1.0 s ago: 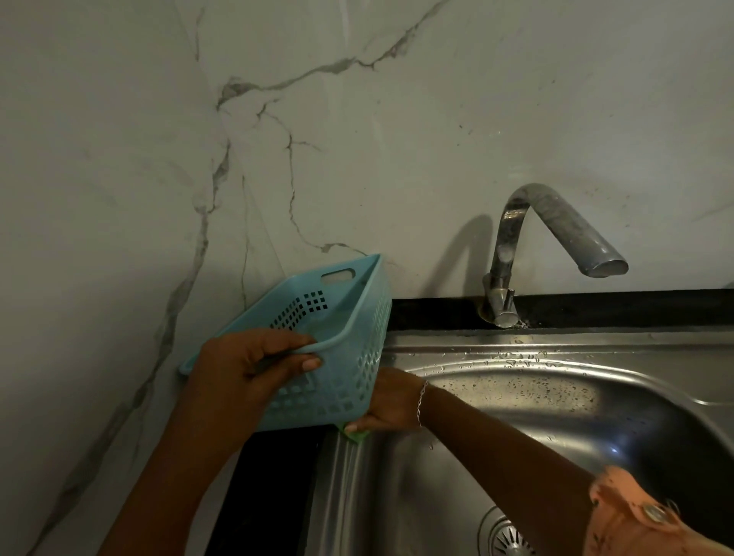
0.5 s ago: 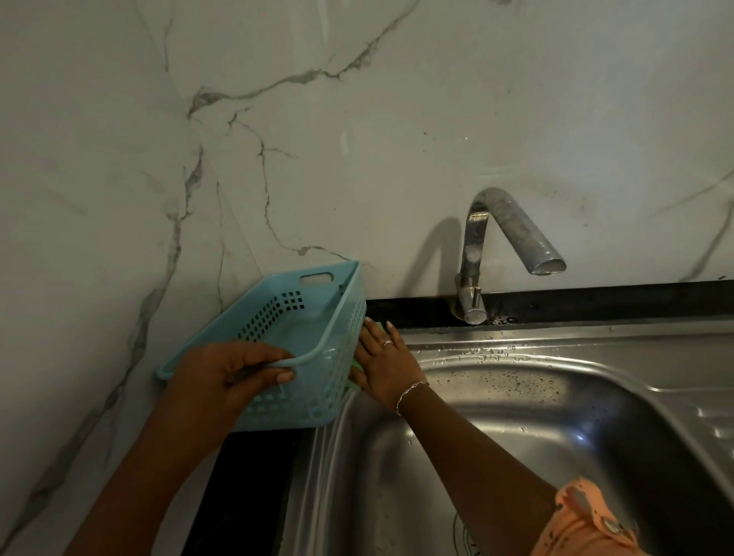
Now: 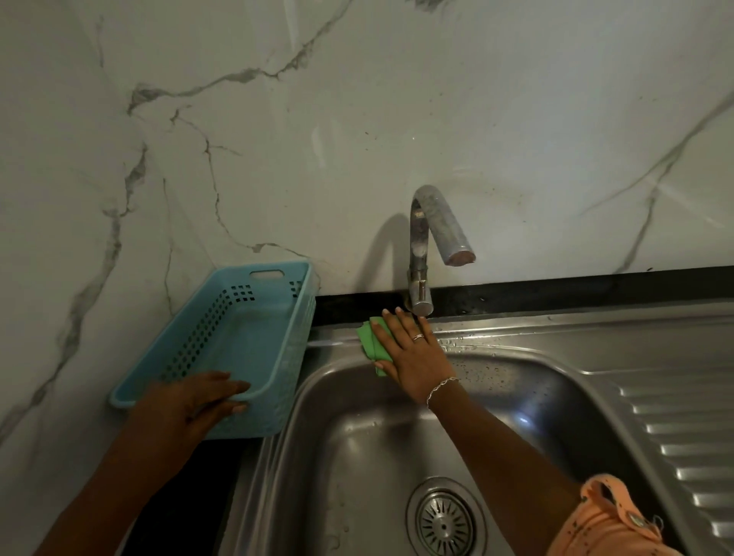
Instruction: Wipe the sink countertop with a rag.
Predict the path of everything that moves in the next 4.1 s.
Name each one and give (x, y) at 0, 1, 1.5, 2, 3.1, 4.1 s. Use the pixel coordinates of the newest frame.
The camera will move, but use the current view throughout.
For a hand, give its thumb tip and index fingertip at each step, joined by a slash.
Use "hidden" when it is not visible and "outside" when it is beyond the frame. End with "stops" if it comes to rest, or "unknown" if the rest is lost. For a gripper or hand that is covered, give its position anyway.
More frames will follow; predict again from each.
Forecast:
green rag: (378, 343) (544, 344) (584, 396) (617, 480) (425, 515) (235, 333)
right hand: (384, 362)/(382, 322) (523, 365)/(552, 320) (577, 411)/(610, 365) (588, 489)/(619, 446) (426, 501)/(416, 489) (251, 323)/(250, 308)

